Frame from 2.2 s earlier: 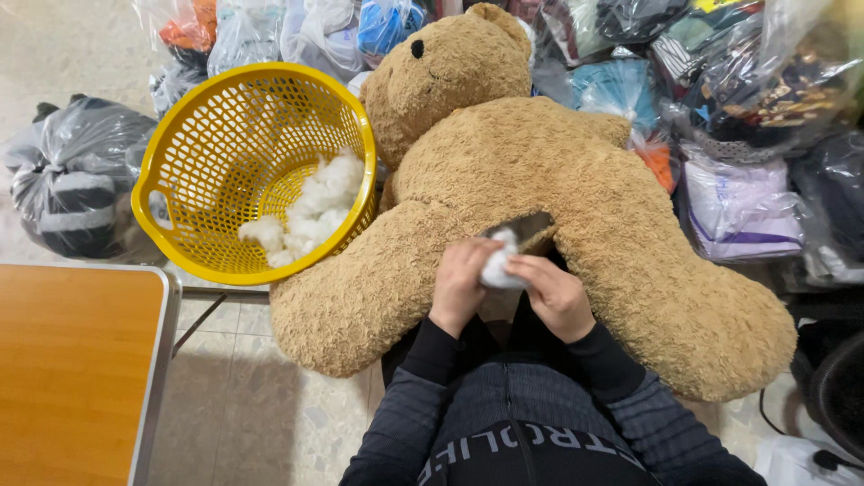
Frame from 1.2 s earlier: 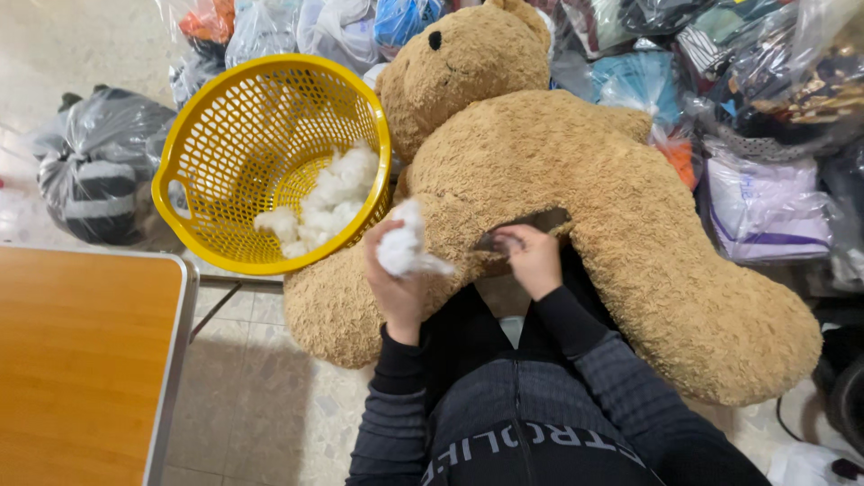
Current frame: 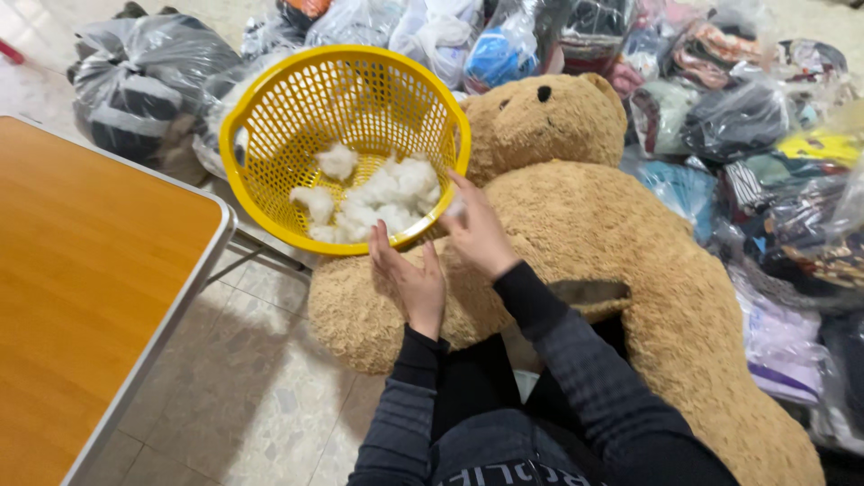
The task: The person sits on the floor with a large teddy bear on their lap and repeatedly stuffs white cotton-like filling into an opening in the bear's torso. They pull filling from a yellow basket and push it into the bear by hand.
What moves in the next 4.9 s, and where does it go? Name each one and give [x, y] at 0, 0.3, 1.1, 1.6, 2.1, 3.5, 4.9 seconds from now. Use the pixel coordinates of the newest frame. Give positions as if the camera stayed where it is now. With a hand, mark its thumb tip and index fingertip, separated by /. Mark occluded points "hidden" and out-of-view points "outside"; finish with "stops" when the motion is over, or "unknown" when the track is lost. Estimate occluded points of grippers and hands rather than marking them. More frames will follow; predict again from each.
white stuffing clump: hidden hidden hidden hidden [582, 294] [579, 307] [646, 337]
left hand: [430, 246]/[379, 223] [421, 245]/[374, 223] [503, 255]/[486, 222] [553, 275]/[550, 240] [555, 278]/[555, 244] [573, 310]/[590, 290] [608, 333]/[620, 283]
right hand: [449, 216]/[452, 176] [420, 202]/[424, 158] [569, 292]/[580, 284] [538, 281]/[544, 280] [613, 323]/[608, 304] [591, 326]/[589, 314] [646, 335]/[679, 334]

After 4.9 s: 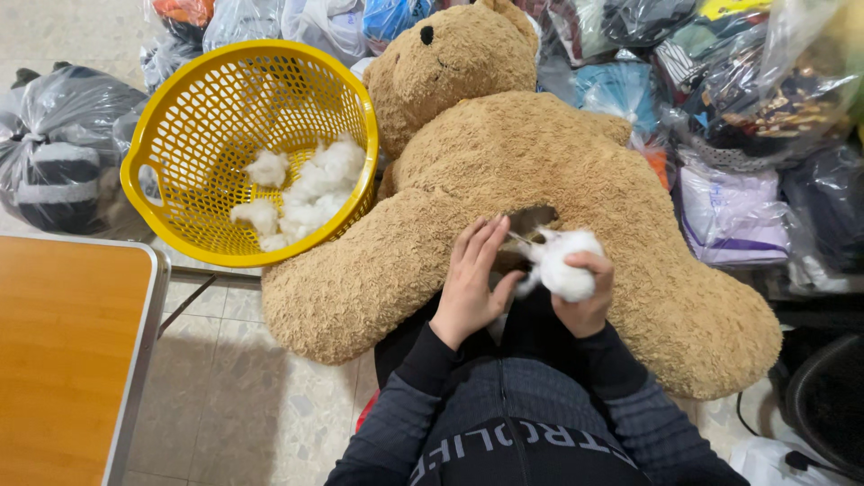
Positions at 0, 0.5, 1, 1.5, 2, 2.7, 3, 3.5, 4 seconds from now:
white stuffing clump: [567, 265] [526, 243] [391, 217] [264, 180] stops
left hand: [511, 273]/[504, 223] [501, 269]/[488, 218] [357, 225]/[365, 208] [346, 218]/[302, 204] [468, 236]/[442, 202] [483, 243]/[470, 206] [486, 247]/[480, 212] [489, 249]/[486, 215] [507, 266]/[506, 220]
right hand: [553, 264]/[574, 255] [513, 269]/[538, 242] [408, 275]/[403, 199] [461, 246]/[459, 220] [514, 280]/[522, 274] [517, 246]/[519, 245] [523, 248]/[524, 247] [528, 239]/[529, 242] [536, 245]/[530, 241]

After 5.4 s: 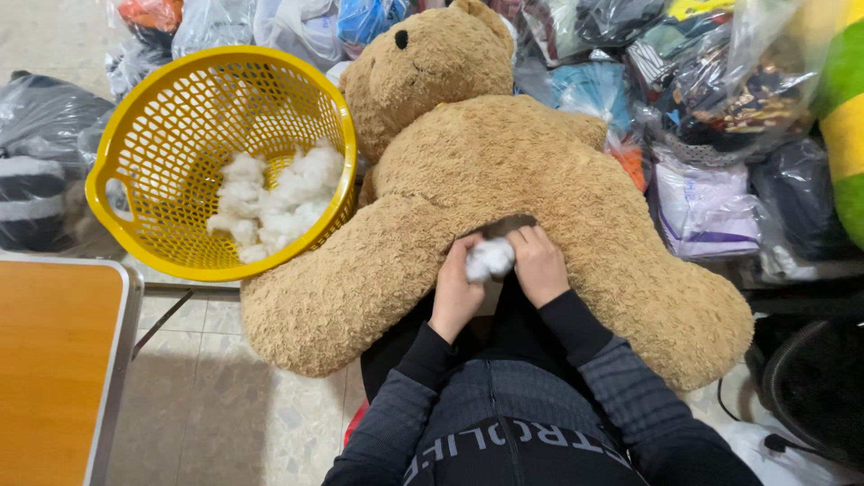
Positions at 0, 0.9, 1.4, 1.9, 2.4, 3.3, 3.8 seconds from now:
white stuffing clump: [489, 258] [427, 241] [256, 185] stops
white stuffing clump: hidden hidden hidden hidden hidden [505, 252] [482, 258]
left hand: [479, 271]/[481, 235] [455, 231]/[455, 233] [293, 200]/[218, 226] [443, 235]/[441, 213] [465, 251]/[472, 234] [494, 273]/[502, 242] [482, 260]/[483, 238]
right hand: [519, 249]/[512, 242] [506, 246]/[506, 222] [504, 256]/[501, 239] [516, 257]/[504, 235] [504, 255]/[505, 252] [499, 289]/[503, 284] [493, 265]/[501, 225]

